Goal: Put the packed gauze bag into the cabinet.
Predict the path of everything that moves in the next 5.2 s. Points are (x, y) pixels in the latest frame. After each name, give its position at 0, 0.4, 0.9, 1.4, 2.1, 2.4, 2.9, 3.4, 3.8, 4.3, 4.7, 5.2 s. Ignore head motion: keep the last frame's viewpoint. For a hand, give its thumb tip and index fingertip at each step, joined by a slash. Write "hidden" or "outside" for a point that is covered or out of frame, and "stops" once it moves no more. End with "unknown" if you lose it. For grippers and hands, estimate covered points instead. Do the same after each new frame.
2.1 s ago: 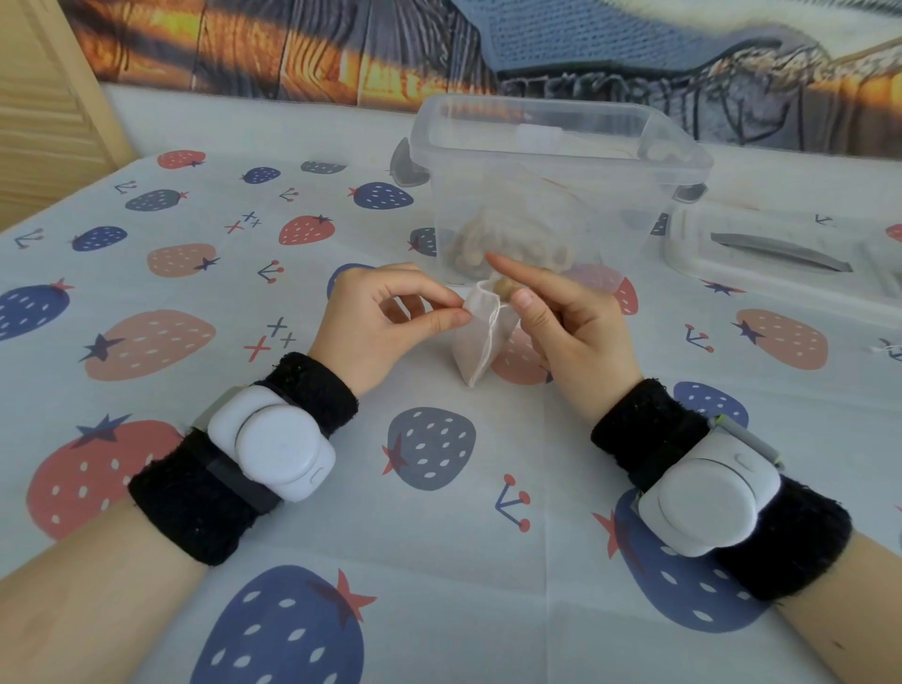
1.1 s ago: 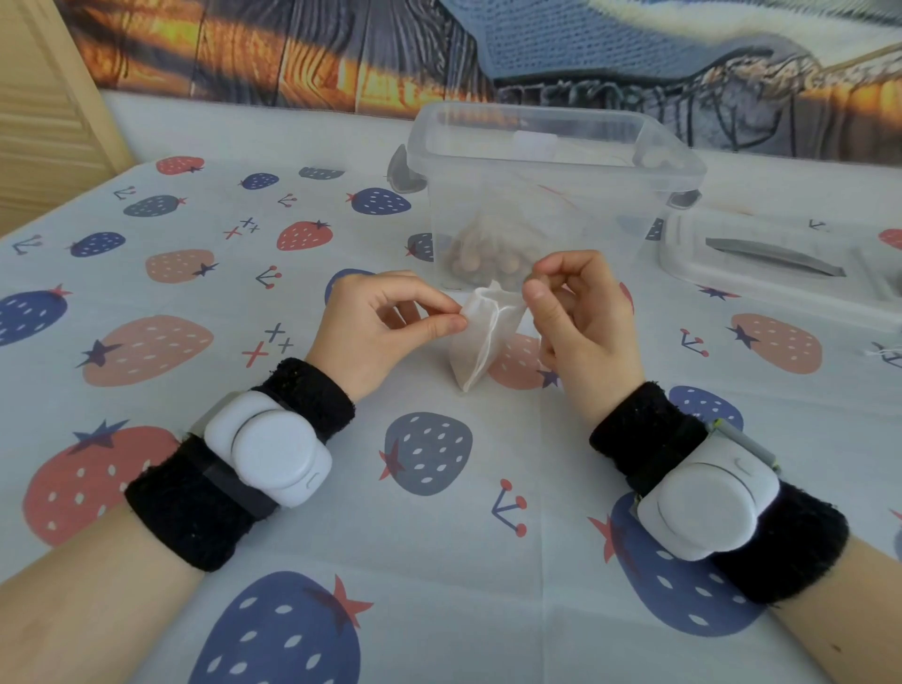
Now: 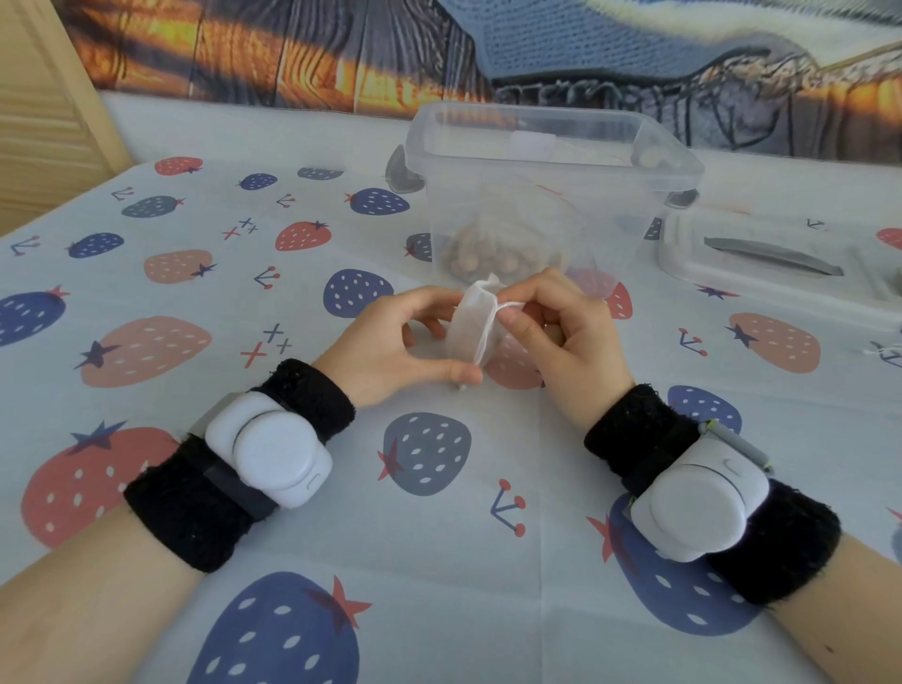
small white gauze drawstring bag: (475, 327) (476, 328) (482, 328) (488, 328) (474, 312) (480, 320) (479, 324) (480, 323) (482, 320) (455, 302) stops
clear plastic storage box: (548, 195) (548, 195) (548, 195) (548, 195) (548, 195) (548, 195) (548, 195) (548, 195) (548, 195) (548, 195) (548, 195) (546, 173)
round wooden bead: hidden hidden (565, 331) (524, 530) hidden hidden hidden hidden hidden hidden hidden hidden
left hand: (493, 380)/(483, 302) (476, 379)/(479, 329) (475, 384)/(478, 340) (474, 381)/(477, 341) (459, 357)/(462, 330) (459, 365)/(468, 332) (463, 368)/(474, 335) (465, 366)/(474, 332) (462, 364)/(467, 329) (437, 347)/(443, 313) (432, 344)/(442, 309) (427, 343)/(439, 300)
right hand: (502, 308)/(493, 306) (522, 318)/(501, 311) (545, 314)/(557, 288) (553, 289)/(545, 302) (552, 293)/(552, 309) (535, 294)/(555, 288) (514, 305)/(518, 296) (508, 318)/(501, 307) (541, 291)/(527, 285) (581, 134)/(538, 148) (530, 204)/(524, 223) (515, 243)/(493, 252)

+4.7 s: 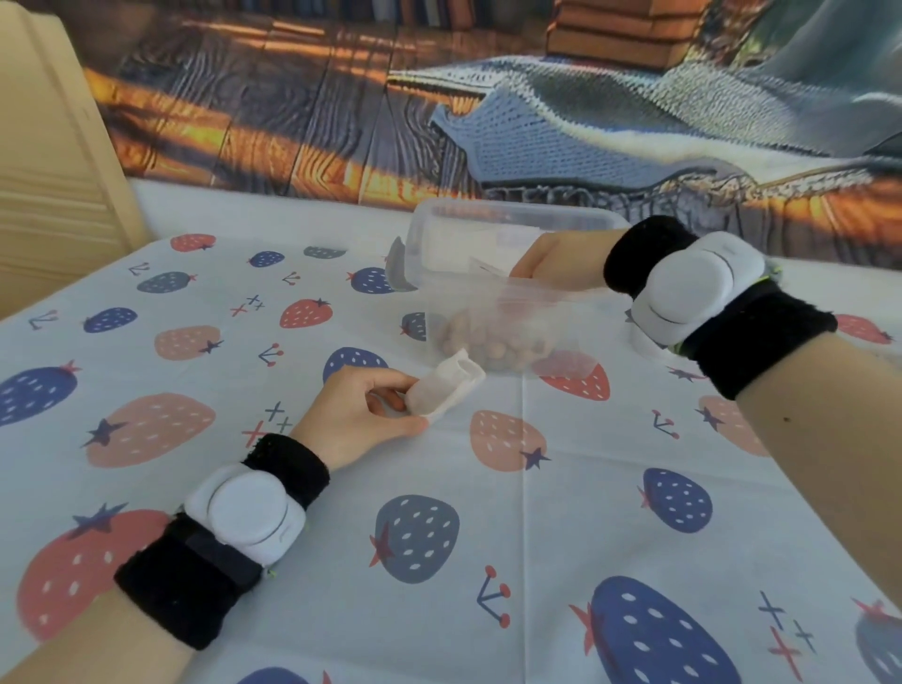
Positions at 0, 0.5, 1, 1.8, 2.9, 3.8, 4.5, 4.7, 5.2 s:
small white gauze drawstring bag: (444, 386) (442, 389) (443, 388) (445, 388) (440, 368) (430, 363) (443, 396) (435, 400) (437, 403)
handful of wooden beads: hidden hidden hidden hidden hidden hidden (523, 388) (507, 397) (502, 404)
right hand: (513, 301)/(509, 315) (501, 333)/(481, 337) (495, 344)/(487, 356) (485, 346)/(506, 361) (525, 168)/(540, 211) (524, 346)/(513, 373) (483, 357)/(499, 361) (448, 389)/(451, 372) (455, 398)/(456, 386)

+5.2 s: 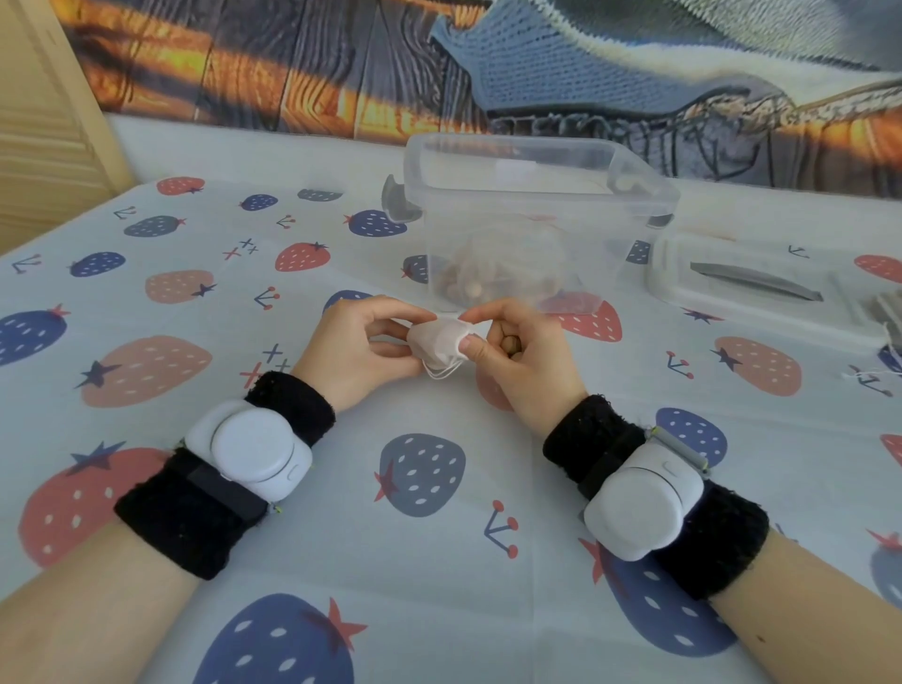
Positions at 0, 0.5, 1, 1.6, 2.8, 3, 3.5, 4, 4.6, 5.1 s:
handful of wooden beads: (510, 343) (505, 351) (508, 348) (513, 345) (511, 340) (549, 360) (538, 360) (528, 341) (512, 351) (532, 354)
left hand: (425, 364)/(436, 320) (423, 358)/(436, 315) (441, 376)/(442, 314) (432, 363)/(436, 306) (437, 378)/(447, 328) (432, 370)/(443, 326) (433, 362)/(442, 322) (435, 369)/(439, 327) (436, 365)/(438, 323) (445, 376)/(455, 325)
right hand: (461, 337)/(462, 324) (462, 336)/(474, 368) (475, 334)/(478, 358) (497, 341)/(475, 329) (471, 336)/(470, 334) (505, 324)/(511, 319) (538, 276)/(521, 334) (461, 318)/(461, 302) (459, 338)/(463, 332) (492, 339)/(499, 345)

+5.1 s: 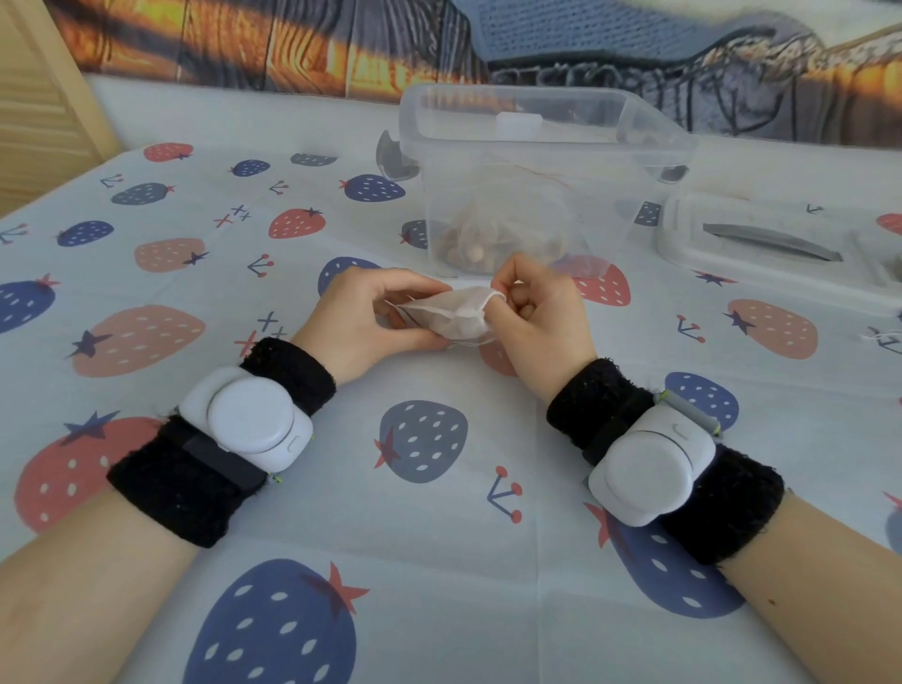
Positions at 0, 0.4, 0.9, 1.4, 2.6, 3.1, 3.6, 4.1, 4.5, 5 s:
small white gauze drawstring bag: (454, 313) (445, 302) (437, 287) (438, 291) (435, 294) (433, 290) (436, 304) (436, 299) (446, 307) (449, 320)
handful of wooden beads: (536, 317) (553, 318) (552, 325) (553, 323) (470, 275) (478, 270) (468, 286) hidden hidden hidden
left hand: (445, 342)/(456, 289) (431, 330)/(441, 281) (430, 325)/(440, 281) (434, 326)/(441, 277) (434, 324)/(437, 279) (433, 323)/(436, 278) (434, 333)/(441, 284) (432, 324)/(434, 282) (437, 332)/(442, 285) (441, 336)/(442, 287)
right hand: (495, 302)/(502, 307) (528, 294)/(527, 287) (534, 295)/(530, 282) (535, 291)/(529, 276) (470, 276)/(461, 251) (468, 279)/(471, 254) (464, 298)/(457, 267) (453, 311)/(453, 279) (474, 307)/(461, 292) (467, 311)/(469, 313)

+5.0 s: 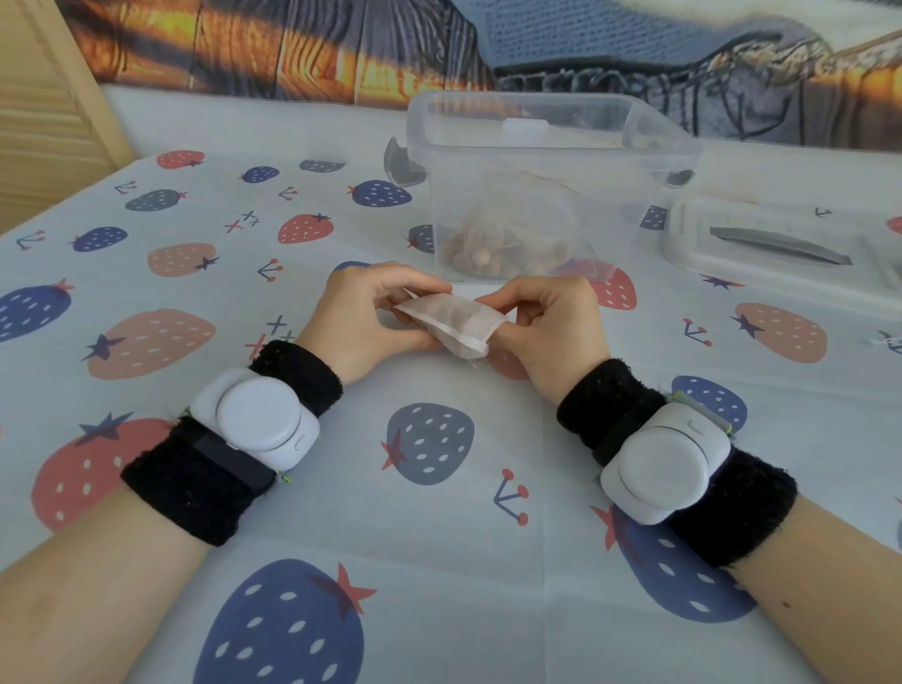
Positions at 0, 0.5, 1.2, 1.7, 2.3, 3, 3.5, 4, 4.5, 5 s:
small white gauze drawstring bag: (455, 323) (464, 307) (476, 313) (474, 319) (455, 312) (455, 301) (451, 302) (455, 315) (459, 309) (458, 304)
handful of wooden beads: hidden hidden hidden hidden (563, 308) (544, 301) (528, 295) (525, 305) hidden hidden
left hand: (447, 339)/(448, 291) (448, 325)/(454, 287) (455, 347)/(470, 304) (469, 361)/(469, 315) (460, 344)/(463, 289) (444, 338)/(456, 302) (439, 337)/(452, 303) (435, 340)/(458, 294) (448, 327)/(456, 291) (444, 320)/(461, 286)
right hand: (473, 314)/(476, 316) (491, 295)/(480, 274) (498, 286)/(500, 292) (478, 290)/(483, 289) (537, 309)/(531, 274) (518, 251)/(518, 278) (473, 280)/(470, 243) (482, 304)/(483, 303) (491, 308)/(481, 298) (486, 294)/(488, 308)

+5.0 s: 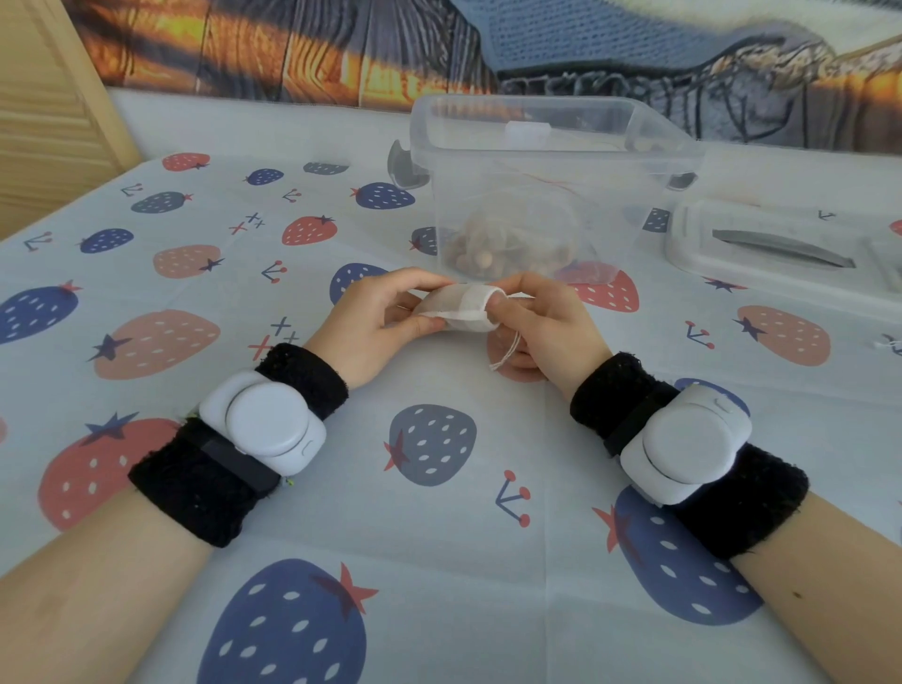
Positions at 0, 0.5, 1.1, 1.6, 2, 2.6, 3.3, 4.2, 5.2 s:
left hand: (446, 322)/(463, 288) (447, 323)/(450, 291) (439, 312)/(450, 286) (442, 313)/(451, 285) (446, 312)/(448, 291) (444, 310)/(445, 297) (446, 315)/(450, 293) (462, 307)/(462, 278) (454, 344)/(456, 297)
right hand: (488, 296)/(490, 310) (527, 284)/(528, 271) (572, 253)/(573, 253) (486, 279)/(494, 272) (478, 290)/(483, 267) (495, 284)/(498, 283) (501, 275)/(500, 257) (483, 290)/(477, 296) (503, 262)/(493, 298)

